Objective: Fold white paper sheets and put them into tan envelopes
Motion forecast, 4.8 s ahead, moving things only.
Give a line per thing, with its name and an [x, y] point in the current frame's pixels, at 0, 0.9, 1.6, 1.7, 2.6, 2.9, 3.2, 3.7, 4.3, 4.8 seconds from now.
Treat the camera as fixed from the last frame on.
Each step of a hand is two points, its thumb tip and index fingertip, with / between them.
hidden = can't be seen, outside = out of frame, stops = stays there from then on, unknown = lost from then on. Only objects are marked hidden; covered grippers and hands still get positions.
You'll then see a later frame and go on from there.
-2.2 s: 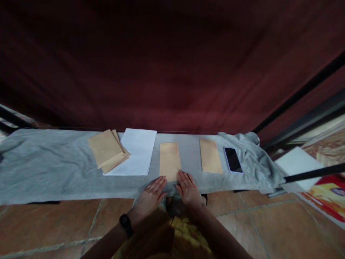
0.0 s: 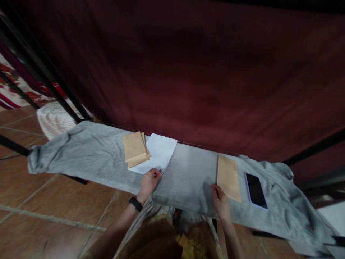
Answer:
white paper sheet: [156, 155] [186, 171] stops
left hand: [160, 174]/[160, 176] [191, 194]/[191, 182] [183, 184]/[185, 173] [184, 183]/[182, 172] [188, 176]/[186, 166] [187, 164]/[185, 156] [185, 161]/[186, 153] [186, 157]/[184, 149] [185, 157]/[183, 151] [182, 183]/[182, 172]
right hand: [213, 188]/[211, 187] [201, 184]/[199, 183] [187, 181]/[186, 172] [190, 182]/[192, 172] [198, 184]/[202, 175] [195, 175]/[198, 167] [187, 160]/[187, 155] [194, 155]/[198, 150] [188, 172]/[192, 164] [189, 173]/[192, 164]

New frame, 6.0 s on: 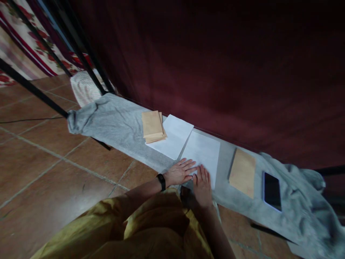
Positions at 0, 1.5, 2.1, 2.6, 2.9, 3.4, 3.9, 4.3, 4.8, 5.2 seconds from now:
left hand: [192, 179]/[197, 170] [180, 171]/[188, 169] [183, 171]/[186, 172] [184, 172]/[185, 157] [185, 164]/[186, 158] [186, 161]/[184, 162] [187, 159]/[184, 148] [185, 160]/[190, 153] [189, 161]/[195, 155] [197, 163]/[199, 154]
right hand: [196, 177]/[198, 167] [209, 183]/[212, 174] [211, 186]/[210, 177] [215, 176]/[213, 177] [217, 171]/[214, 173] [217, 176]/[215, 177] [220, 166]/[218, 165] [211, 168]/[213, 160] [201, 167]/[204, 159] [201, 164]/[204, 156]

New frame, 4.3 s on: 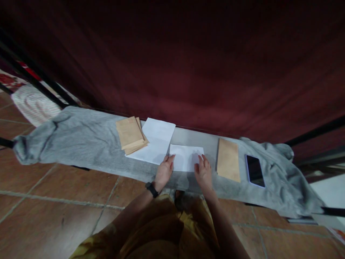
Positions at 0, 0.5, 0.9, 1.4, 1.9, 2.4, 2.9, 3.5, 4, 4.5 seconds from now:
left hand: [171, 163]/[175, 155] [175, 163]/[180, 156] [184, 164]/[185, 154] [183, 157]/[185, 148] [184, 157]/[184, 148] [184, 157]/[184, 148] [183, 161]/[182, 151] [185, 165]/[184, 154] [187, 154]/[185, 145] [183, 161]/[181, 151]
right hand: [198, 165]/[199, 156] [188, 166]/[190, 157] [188, 163]/[189, 155] [187, 156]/[187, 148] [192, 153]/[197, 146] [195, 164]/[200, 156] stops

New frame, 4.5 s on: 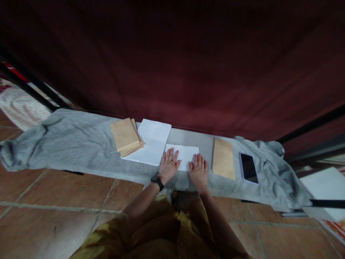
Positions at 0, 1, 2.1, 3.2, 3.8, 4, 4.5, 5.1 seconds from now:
left hand: [179, 161]/[178, 151] [178, 164]/[177, 154] [178, 164]/[177, 154] [178, 164]/[176, 154] [182, 160]/[185, 152] [180, 158]/[183, 150] [180, 156]/[176, 147] [178, 160]/[173, 151]
right hand: [191, 164]/[196, 155] [190, 165]/[193, 157] [187, 154]/[191, 146] [192, 169]/[197, 160] [185, 163]/[186, 155] [182, 159]/[184, 152] [188, 157]/[193, 149] [192, 164]/[198, 156]

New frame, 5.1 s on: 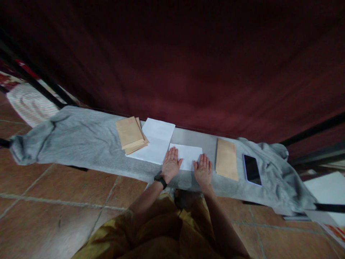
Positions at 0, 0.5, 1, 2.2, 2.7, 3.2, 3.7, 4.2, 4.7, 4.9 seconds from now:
left hand: [181, 160]/[177, 150] [180, 167]/[178, 156] [180, 167]/[178, 157] [181, 169]/[181, 159] [186, 162]/[188, 162] [183, 167]/[190, 166] [182, 175]/[183, 178] [180, 169]/[178, 159] [172, 160]/[169, 153] [170, 154]/[166, 149]
right hand: [196, 163]/[202, 156] [199, 167]/[203, 160] [203, 163]/[204, 163] [188, 166]/[186, 166] [188, 164]/[188, 155] [183, 170]/[179, 164] [183, 172]/[180, 163] [185, 167]/[185, 158] [187, 167]/[189, 157] [187, 167]/[189, 158]

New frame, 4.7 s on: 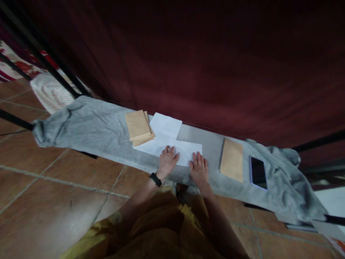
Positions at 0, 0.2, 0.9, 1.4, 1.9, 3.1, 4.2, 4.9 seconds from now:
white paper sheet: [185, 153] [186, 153] [195, 153] [195, 154] [194, 155] [190, 159] stops
left hand: [178, 155]/[175, 148] [176, 149]/[172, 144] [197, 160]/[197, 157] [195, 155]/[195, 146] [194, 148]/[193, 144] [195, 170]/[202, 162] [191, 169]/[198, 160] [187, 160]/[186, 150]
right hand: [192, 163]/[194, 154] [192, 163]/[194, 154] [206, 165]/[206, 155] [194, 166]/[196, 157] [196, 166]/[196, 157] [168, 165]/[164, 162] [201, 159]/[197, 154] [197, 166]/[199, 157]

